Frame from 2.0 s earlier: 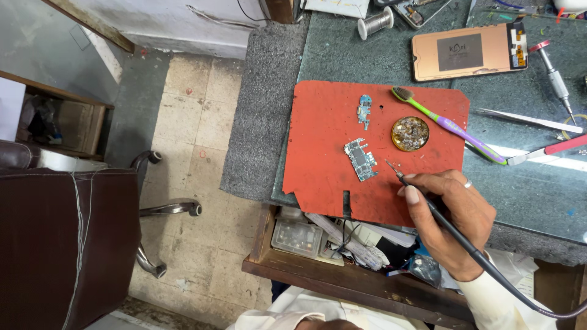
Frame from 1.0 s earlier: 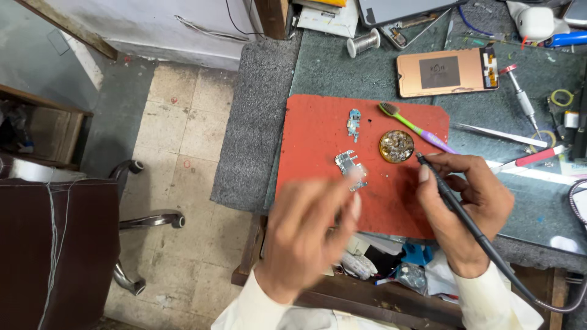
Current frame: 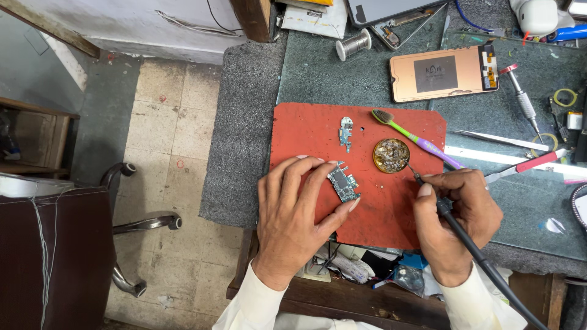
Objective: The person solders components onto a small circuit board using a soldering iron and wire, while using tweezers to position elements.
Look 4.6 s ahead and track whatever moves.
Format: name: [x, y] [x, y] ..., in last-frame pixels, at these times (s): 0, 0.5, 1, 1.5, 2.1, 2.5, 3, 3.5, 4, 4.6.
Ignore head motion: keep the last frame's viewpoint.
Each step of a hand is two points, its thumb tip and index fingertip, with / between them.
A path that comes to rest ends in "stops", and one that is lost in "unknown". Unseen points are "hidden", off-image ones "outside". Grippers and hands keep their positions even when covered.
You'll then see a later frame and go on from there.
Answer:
black soldering iron: [452, 223] [453, 224] [481, 229] [484, 221] [492, 225] [493, 226] outside outside stops
round yellow flux tin: [391, 156] [391, 156] [397, 154] [388, 156] [386, 160] [386, 162] [385, 168] stops
red-handled flat blade tool: [530, 164] [530, 164] [530, 164] [530, 164] [530, 164] [530, 164] [530, 164] [530, 164] [509, 169] [532, 185]
left hand: [355, 204]/[332, 165] [363, 206]/[338, 155] [398, 178]/[397, 137] [392, 182]/[400, 141] [400, 192]/[396, 139] [388, 189]/[394, 147] [398, 195]/[394, 154] stops
right hand: [429, 186]/[434, 186] [428, 186]/[431, 188] [443, 186]/[446, 185] [441, 186]/[447, 176] [438, 186]/[441, 189] [442, 184]/[448, 183] outside outside [535, 183]/[544, 168] [529, 188]/[536, 173]

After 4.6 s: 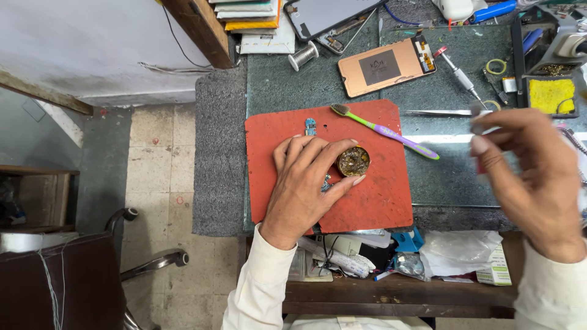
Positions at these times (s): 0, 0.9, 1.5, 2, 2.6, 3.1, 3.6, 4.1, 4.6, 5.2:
red-handled flat blade tool: [480, 147] [410, 159] [406, 158] [406, 159] [411, 157] [410, 158] [410, 157] [414, 154] [416, 154] [431, 150]
left hand: [358, 181]/[351, 145] [363, 184]/[349, 147] [364, 185]/[351, 146] [364, 185]/[352, 147] [366, 183]/[352, 148] [367, 183]/[351, 148] [365, 184]/[354, 150] [365, 185]/[361, 151] [366, 186]/[362, 152] [367, 184]/[352, 149]
right hand: [472, 148]/[475, 134] [387, 161]/[389, 156] [385, 160]/[385, 156] [384, 161]/[386, 158] [387, 160]/[390, 156] [386, 161]/[388, 156] [386, 160]/[391, 155] [388, 160]/[394, 155] [390, 160]/[395, 155] [406, 153]/[409, 147]

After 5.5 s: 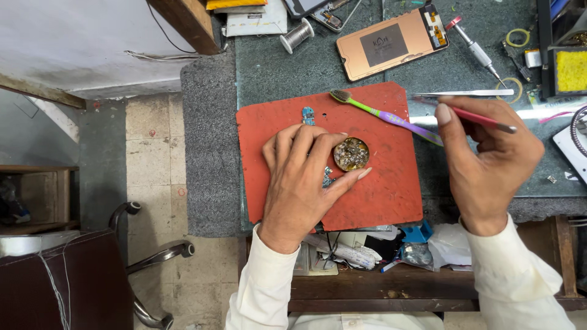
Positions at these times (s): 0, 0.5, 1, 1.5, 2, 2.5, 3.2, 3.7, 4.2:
round yellow flux tin: [351, 154] [349, 156] [352, 152] [365, 152] [367, 153] [368, 151] [364, 151] [357, 153] [354, 154]
red-handled flat blade tool: [470, 116] [449, 128] outside outside outside outside outside [500, 123] [484, 82]
silver metal tweezers: [468, 93] [468, 93] [468, 93] [468, 93] [468, 93] [468, 93] [468, 93] [468, 93] [473, 66]
left hand: [366, 176]/[343, 140] [364, 178]/[340, 142] [369, 175]/[347, 135] [377, 176]/[357, 135] [380, 177]/[363, 135] [381, 175]/[363, 134] [377, 173]/[358, 135] [373, 174]/[352, 136] [371, 176]/[349, 137]
right hand: [441, 110]/[446, 102] [441, 115]/[443, 108] outside/[579, 248] outside outside outside outside [515, 146]/[517, 127] [505, 107]/[495, 95]

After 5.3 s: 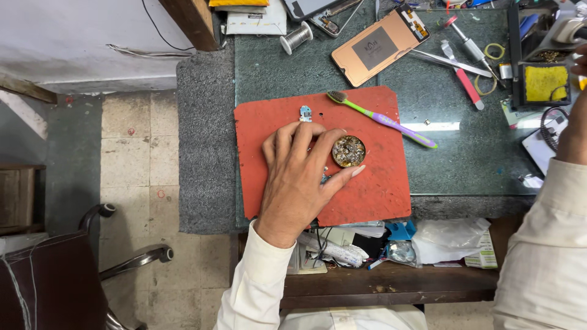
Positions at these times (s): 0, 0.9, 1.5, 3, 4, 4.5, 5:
black soldering iron: [581, 33] [448, 158] [417, 177] [430, 172] stops
round yellow flux tin: [349, 151] [344, 145] [345, 149] [347, 140] stops
left hand: [359, 174]/[341, 135] [356, 164]/[337, 126] [362, 172]/[337, 133] [353, 165]/[342, 118] [337, 158]/[344, 119] [333, 158]/[348, 119] [336, 157]/[351, 120]
right hand: [574, 56]/[560, 59] [410, 140]/[418, 130] [382, 160]/[389, 152] [397, 154]/[401, 148] [391, 155]/[397, 146] stops

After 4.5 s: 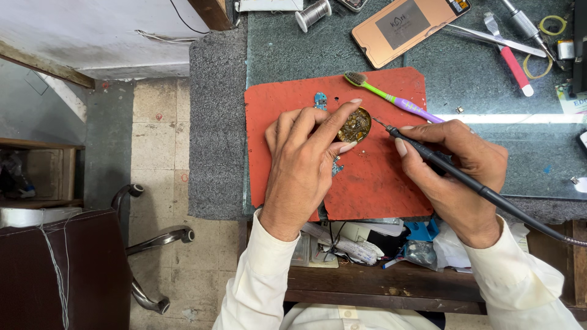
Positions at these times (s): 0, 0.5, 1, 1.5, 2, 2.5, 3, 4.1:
black soldering iron: [441, 162] [442, 164] [443, 169] [440, 173] [438, 173] [431, 178] [427, 183] [424, 182]
left hand: [341, 145]/[356, 102] [344, 144]/[359, 103] [342, 144]/[359, 105] [350, 153]/[366, 108] [358, 152]/[367, 107] stops
right hand: [403, 142]/[410, 132] [403, 144]/[410, 135] [402, 149]/[410, 142] [401, 151]/[408, 147] [399, 149]/[407, 148] [395, 153]/[403, 146] [392, 153]/[398, 147] [390, 152]/[396, 146]

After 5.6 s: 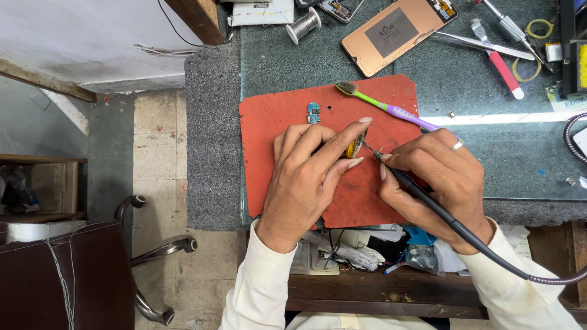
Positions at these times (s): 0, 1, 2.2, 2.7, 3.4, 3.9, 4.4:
right hand: [388, 167]/[391, 160] [388, 164]/[392, 160] [387, 171]/[392, 168] [389, 174]/[395, 170] [389, 178]/[391, 171] [389, 170]/[396, 167] [389, 162]/[396, 158]

